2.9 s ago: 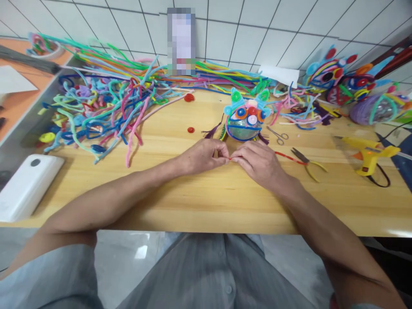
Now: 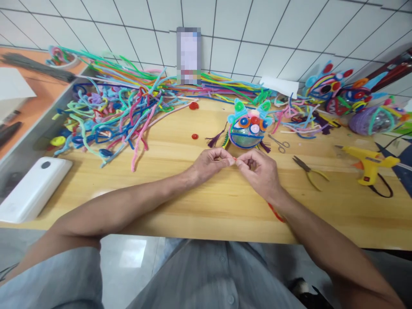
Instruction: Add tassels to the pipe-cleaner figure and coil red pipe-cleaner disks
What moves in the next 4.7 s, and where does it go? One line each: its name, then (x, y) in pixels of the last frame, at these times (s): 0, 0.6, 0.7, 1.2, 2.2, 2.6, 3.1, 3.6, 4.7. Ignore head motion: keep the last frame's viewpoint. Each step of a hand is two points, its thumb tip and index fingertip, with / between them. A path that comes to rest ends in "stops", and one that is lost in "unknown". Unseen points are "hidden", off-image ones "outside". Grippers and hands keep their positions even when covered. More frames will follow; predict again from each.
red pipe cleaner: (270, 206) (273, 209) (271, 208) (270, 210) (278, 183) (269, 162) (257, 165) (264, 168) (252, 168)
left hand: (237, 161)/(230, 162) (234, 164)/(229, 167) (238, 161)/(231, 164) (231, 163)/(227, 166) (249, 132)/(242, 140) (290, 89)/(263, 117) (285, 111)/(257, 122) (284, 121)/(259, 129) (271, 120)/(251, 128)
right hand: (240, 160)/(240, 165) (239, 162)/(238, 169) (239, 161)/(240, 166) (238, 164)/(237, 170) (255, 138)/(254, 144) (268, 115)/(270, 128) (264, 121)/(266, 133) (264, 127)/(269, 138) (254, 124)/(257, 135)

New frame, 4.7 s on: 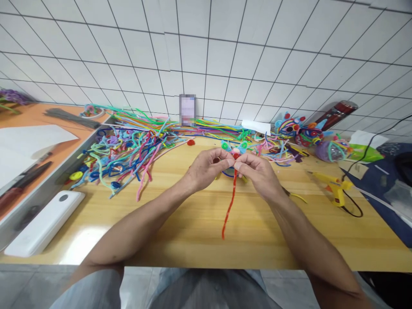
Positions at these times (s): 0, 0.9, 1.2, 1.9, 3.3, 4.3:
red pipe cleaner: (233, 195) (236, 196) (246, 202) (249, 205) (231, 188) (236, 249)
left hand: (240, 163)/(231, 165) (239, 155)/(231, 162) (235, 159)/(228, 163) (239, 165)/(229, 165) (233, 153)/(227, 165) (221, 202)/(217, 204)
right hand: (232, 164)/(236, 170) (233, 159)/(235, 166) (233, 163)/(237, 170) (233, 162)/(235, 169) (229, 159)/(229, 166) (219, 203)/(220, 202)

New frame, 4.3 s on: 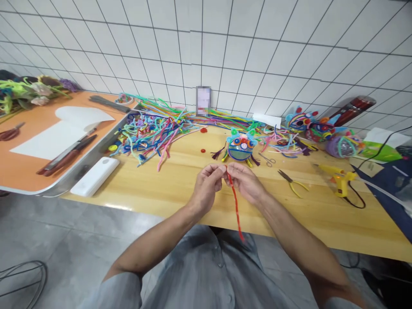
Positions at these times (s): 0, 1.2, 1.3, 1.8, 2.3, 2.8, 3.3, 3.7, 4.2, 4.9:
red pipe cleaner: (236, 203) (228, 164) (229, 165) (238, 167) (238, 166) (239, 165) (238, 164) (231, 165) (232, 167) (230, 168)
left hand: (227, 165)/(224, 171) (226, 160)/(226, 168) (227, 161)/(227, 168) (234, 159)/(229, 165) (235, 162)/(229, 166) (233, 158)/(231, 164) (237, 162)/(234, 165) (231, 164)/(228, 167) (229, 164)/(225, 167) (230, 166)/(225, 169)
right hand: (225, 168)/(226, 172) (231, 164)/(229, 167) (231, 164)/(230, 167) (232, 163)/(229, 164) (234, 164)/(230, 165) (235, 163)/(232, 162) (235, 164)/(231, 163) (233, 165)/(229, 165) (230, 167)/(226, 166) (230, 167)/(228, 169)

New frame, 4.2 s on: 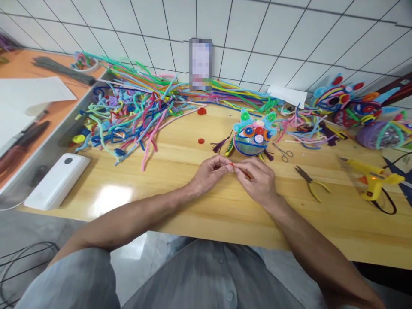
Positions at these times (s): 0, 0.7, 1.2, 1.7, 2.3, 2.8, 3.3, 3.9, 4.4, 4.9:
red pipe cleaner: (239, 169) (237, 170) (239, 173) (244, 176) (253, 200) (257, 205) (253, 200) (258, 202) (237, 170) (247, 190)
right hand: (238, 168)/(232, 167) (237, 168)/(234, 171) (231, 169)/(231, 168) (237, 172)/(234, 173) stops

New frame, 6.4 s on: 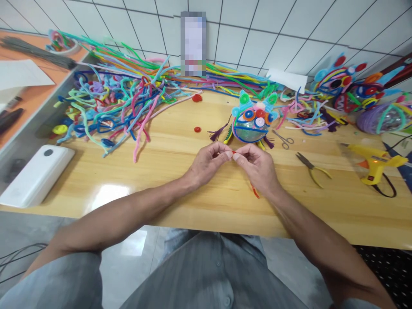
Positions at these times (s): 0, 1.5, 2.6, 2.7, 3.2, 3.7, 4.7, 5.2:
red pipe cleaner: (253, 187) (258, 192) (242, 177) (240, 175) (239, 173) (240, 173) (242, 172) (244, 174)

